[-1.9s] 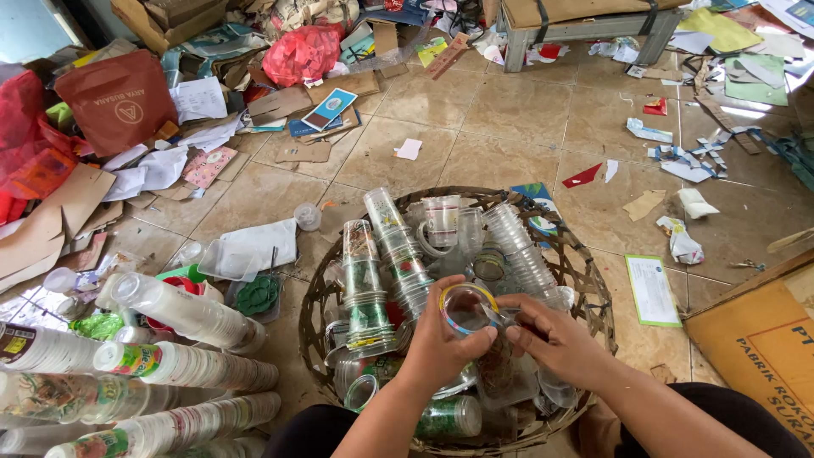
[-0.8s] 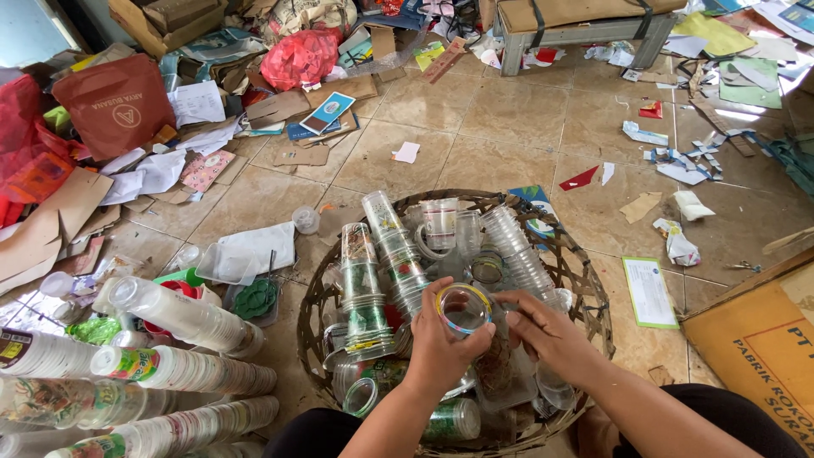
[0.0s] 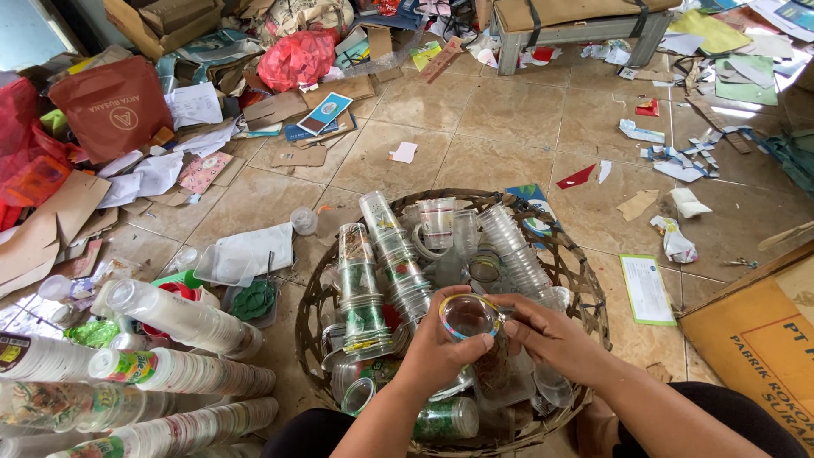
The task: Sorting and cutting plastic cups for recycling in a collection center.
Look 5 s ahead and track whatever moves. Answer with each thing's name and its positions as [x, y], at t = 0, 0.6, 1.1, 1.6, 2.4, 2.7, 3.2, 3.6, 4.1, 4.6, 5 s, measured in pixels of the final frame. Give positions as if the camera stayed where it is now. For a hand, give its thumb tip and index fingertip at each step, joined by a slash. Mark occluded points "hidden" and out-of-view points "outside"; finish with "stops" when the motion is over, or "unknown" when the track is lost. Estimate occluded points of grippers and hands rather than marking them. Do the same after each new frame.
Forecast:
clear plastic cup with yellow-blue rim: [468, 321] [475, 328] [473, 329] [473, 333] [470, 321] [468, 320] [458, 320] [452, 316] [455, 320] [463, 326] [463, 326]
left hand: [483, 340]/[468, 290] [482, 350]/[479, 295] [476, 349]/[478, 298] [472, 344]/[479, 297] [490, 344]/[465, 292] [484, 341]/[464, 291] [465, 331]/[448, 275] [474, 335]/[448, 282] [472, 342]/[453, 287] [479, 350]/[455, 294] [479, 350]/[457, 297]
right hand: [507, 325]/[487, 302] [513, 321]/[493, 304] [516, 328]/[494, 303] [525, 309]/[506, 295] [504, 326]/[490, 299] [506, 322]/[491, 300] [509, 325]/[488, 293] [503, 331]/[486, 295] [501, 334]/[482, 304] [503, 330]/[484, 303] [502, 330]/[487, 310]

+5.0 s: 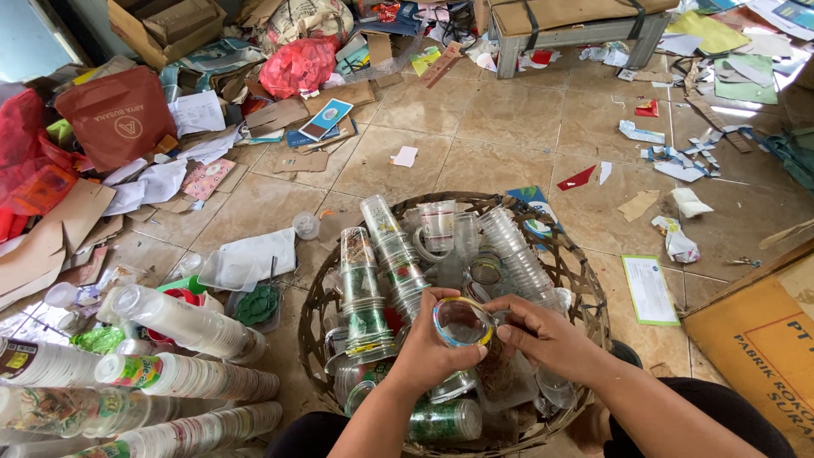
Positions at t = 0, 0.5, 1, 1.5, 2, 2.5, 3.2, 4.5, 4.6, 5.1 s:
clear plastic cup with yellow-blue rim: [462, 326] [465, 329] [459, 326] [459, 323] [453, 314] [450, 314] [452, 312] [465, 306] [464, 307] [472, 303]
red utility knife: [501, 319] [503, 318] [502, 312] [500, 305] [502, 341] [510, 337] [509, 334] [535, 372] [534, 365] [537, 339]
left hand: [477, 350]/[456, 297] [472, 356]/[465, 301] [468, 350]/[458, 295] [469, 346]/[460, 294] [482, 340]/[436, 279] [484, 345]/[442, 282] [486, 342]/[442, 284] [458, 317]/[437, 279] [449, 323]/[430, 284] [393, 400]/[371, 395]
right hand: [501, 330]/[486, 310] [503, 319]/[487, 312] [510, 329]/[486, 297] [510, 314]/[491, 291] [498, 343]/[481, 302] [489, 345]/[473, 312] [499, 343]/[475, 319] [501, 317]/[494, 308] [496, 303]/[498, 304] [491, 304]/[494, 286]

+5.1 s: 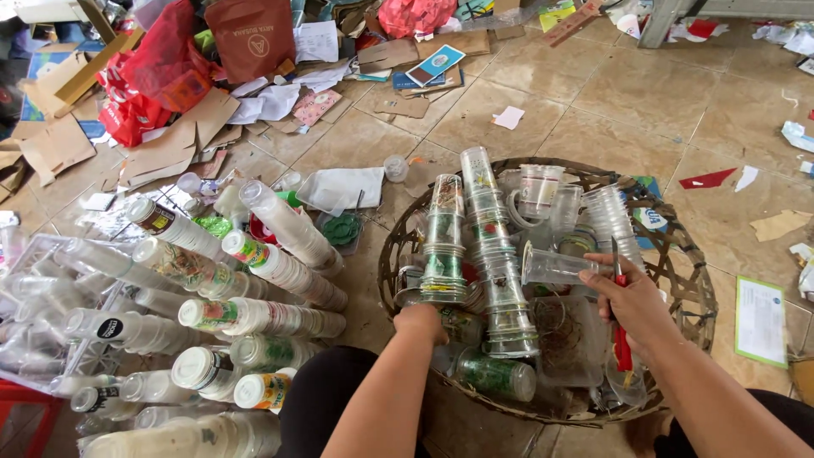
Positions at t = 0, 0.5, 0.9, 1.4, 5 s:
clear plastic cup with yellow-blue rim: [557, 268] [550, 283] [530, 288] [528, 293] hidden
red utility knife: [621, 321] [619, 328] [601, 330] [596, 330] [593, 327]
plain clear plastic cup: hidden [479, 292] [508, 290] [516, 294] hidden
left hand: [447, 341]/[427, 330] [451, 292]/[449, 288] [475, 270]/[476, 278] [487, 262]/[494, 264] outside
right hand: [580, 274]/[587, 257] [572, 286]/[580, 268] [554, 290]/[561, 275] [551, 291]/[559, 275] [571, 261]/[561, 260]

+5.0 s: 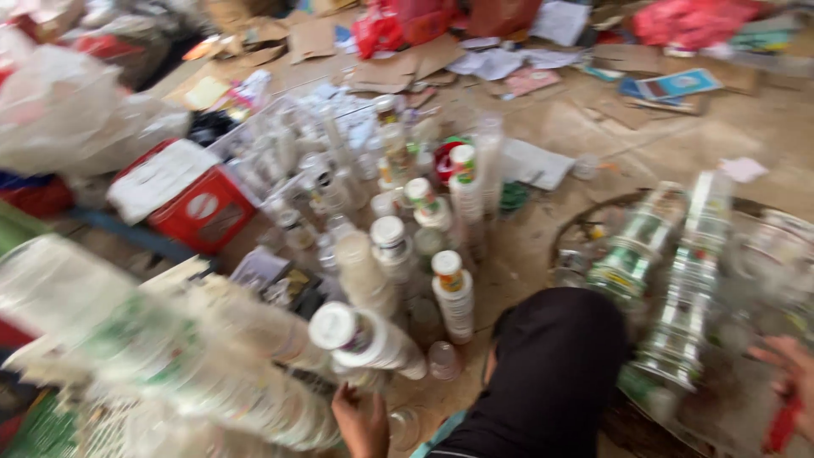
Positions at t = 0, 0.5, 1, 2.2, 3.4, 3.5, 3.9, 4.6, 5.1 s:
red utility knife: [783, 422] [804, 434] outside [767, 239] outside outside outside outside outside
clear plastic cup with red print: [776, 244] [776, 244] [776, 244] [750, 214] outside outside outside outside outside
clear plastic cup with white rim: hidden hidden hidden hidden hidden hidden [691, 300] [798, 315] [798, 315]
left hand: [379, 397]/[349, 386] [527, 431]/[532, 412] [726, 264]/[731, 249] [698, 223]/[697, 217] [753, 250]/[738, 261] [733, 243]/[723, 258] [702, 271]/[682, 284] [798, 302]/[799, 313] outside/[798, 298]
right hand: [788, 343]/[770, 337] [808, 384]/[792, 374] [783, 405]/[758, 401] [755, 236]/[779, 218] outside outside outside outside outside

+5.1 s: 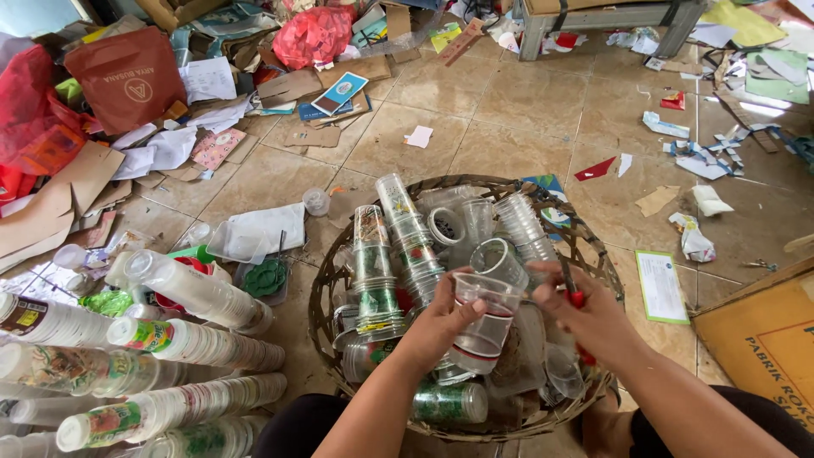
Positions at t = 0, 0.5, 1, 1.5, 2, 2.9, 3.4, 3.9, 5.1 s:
red utility knife: [579, 314] [527, 339] [517, 318] [520, 316] [518, 310] [518, 309] [522, 303] [520, 314] [531, 311]
clear plastic cup with red print: [481, 323] [468, 302] [467, 284] [461, 282] [464, 286] [470, 295] [471, 301] [467, 317] [468, 293]
left hand: [486, 306]/[473, 278] [478, 308]/[447, 264] [496, 316]/[443, 254] [495, 310]/[432, 262] [499, 308]/[433, 267] [497, 306]/[444, 269] [496, 311]/[447, 271] [483, 308]/[453, 273] [484, 321]/[447, 265]
right hand: [541, 289]/[535, 278] [515, 326]/[508, 279] [510, 321]/[502, 274] [508, 318]/[499, 276] [508, 314]/[500, 281] [514, 316]/[503, 273] [513, 307]/[504, 279] [517, 320]/[495, 293] [514, 314]/[503, 277]

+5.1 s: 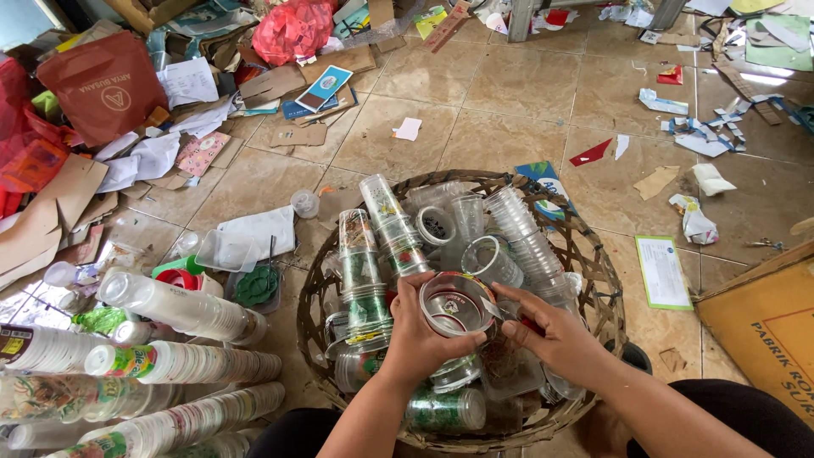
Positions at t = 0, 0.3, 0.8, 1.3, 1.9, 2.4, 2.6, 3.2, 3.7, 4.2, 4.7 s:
red utility knife: [524, 326] [523, 333] [523, 328] [518, 319] stops

